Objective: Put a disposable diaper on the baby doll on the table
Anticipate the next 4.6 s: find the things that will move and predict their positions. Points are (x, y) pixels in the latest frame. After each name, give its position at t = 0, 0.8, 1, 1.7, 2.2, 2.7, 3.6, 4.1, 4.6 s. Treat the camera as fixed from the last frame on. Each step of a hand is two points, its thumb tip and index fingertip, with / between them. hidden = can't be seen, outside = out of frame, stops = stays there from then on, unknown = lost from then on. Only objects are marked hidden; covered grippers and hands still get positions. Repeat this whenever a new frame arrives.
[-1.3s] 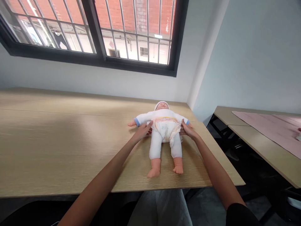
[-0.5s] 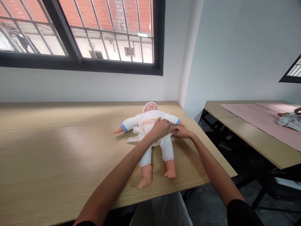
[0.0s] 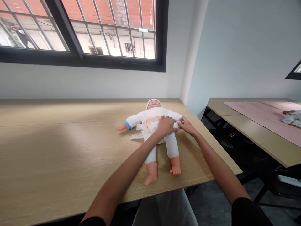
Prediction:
left hand: (177, 129)/(173, 126) (177, 125)/(173, 126) (175, 125)/(173, 127) (173, 123)/(172, 127) (172, 123)/(172, 127) (171, 122)/(173, 123) (175, 125)/(174, 126) (180, 131)/(177, 124) unknown
right hand: (176, 124)/(178, 122) (178, 121)/(179, 119) (178, 121)/(178, 119) (178, 123)/(178, 118) (180, 122)/(181, 118) (181, 121)/(182, 118) (180, 118)/(183, 118) (173, 117)/(177, 115) (162, 118)/(162, 117)

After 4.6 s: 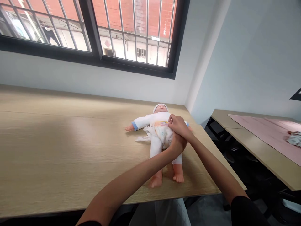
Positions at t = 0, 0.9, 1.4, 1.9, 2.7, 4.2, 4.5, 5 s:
right hand: (170, 123)/(170, 122) (188, 125)/(187, 129) (187, 126)/(187, 129) (186, 126)/(186, 130) (150, 133)/(149, 133) (158, 134)/(162, 125) (161, 134)/(162, 122) (177, 124)/(175, 123)

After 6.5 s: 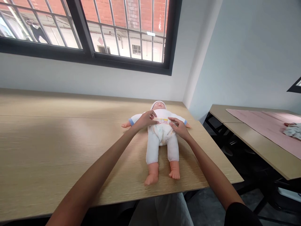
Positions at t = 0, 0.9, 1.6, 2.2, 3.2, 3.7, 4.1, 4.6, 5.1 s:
left hand: (160, 123)/(156, 119) (146, 117)/(148, 117) (157, 127)/(153, 126) (157, 123)/(155, 122) (159, 122)/(154, 123) (157, 121)/(154, 122) (153, 124)/(148, 126) (155, 124)/(151, 125) (158, 121)/(156, 121)
right hand: (170, 123)/(167, 118) (171, 120)/(168, 116) (166, 124)/(165, 123) (166, 121)/(166, 122) (170, 121)/(171, 123) (174, 119)/(173, 117) (174, 123)/(173, 125) (175, 122)/(175, 123) (177, 119)/(176, 120)

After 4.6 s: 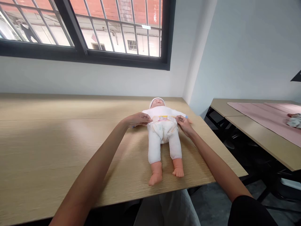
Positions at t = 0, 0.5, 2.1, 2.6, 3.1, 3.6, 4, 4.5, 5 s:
left hand: (155, 122)/(151, 123) (158, 118)/(156, 118) (127, 130)/(126, 128) (128, 129)/(127, 126) (130, 127)/(130, 125) (131, 127)/(131, 123) (125, 130)/(124, 128) (128, 131)/(128, 127) (124, 128)/(126, 126)
right hand: (176, 118)/(175, 120) (177, 115)/(176, 116) (187, 119)/(184, 119) (186, 123)/(186, 119) (188, 122)/(188, 117) (188, 122)/(188, 119) (187, 123)/(189, 119) (187, 123)/(188, 121) (189, 119)/(190, 120)

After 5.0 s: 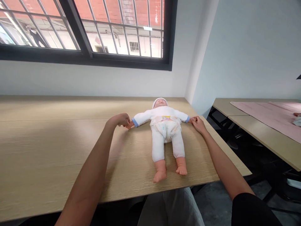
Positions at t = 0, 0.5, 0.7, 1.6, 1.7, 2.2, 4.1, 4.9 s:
left hand: (128, 128)/(130, 126) (129, 127)/(131, 126) (134, 125)/(133, 123) (139, 121)/(136, 123) (138, 119)/(135, 121) (134, 121)/(131, 123) (138, 118)/(136, 116) (138, 119)/(136, 117)

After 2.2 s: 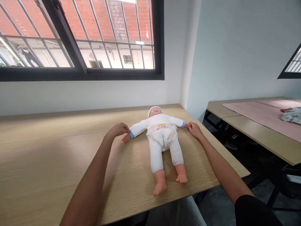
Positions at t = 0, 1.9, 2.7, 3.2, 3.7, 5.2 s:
left hand: (131, 132)/(128, 134) (134, 129)/(132, 127) (135, 130)/(133, 128) (136, 131)/(129, 133) stops
right hand: (188, 125)/(187, 127) (184, 122)/(183, 123) (182, 125)/(183, 124) (181, 129)/(182, 123) (183, 129)/(183, 123) (185, 123)/(184, 122)

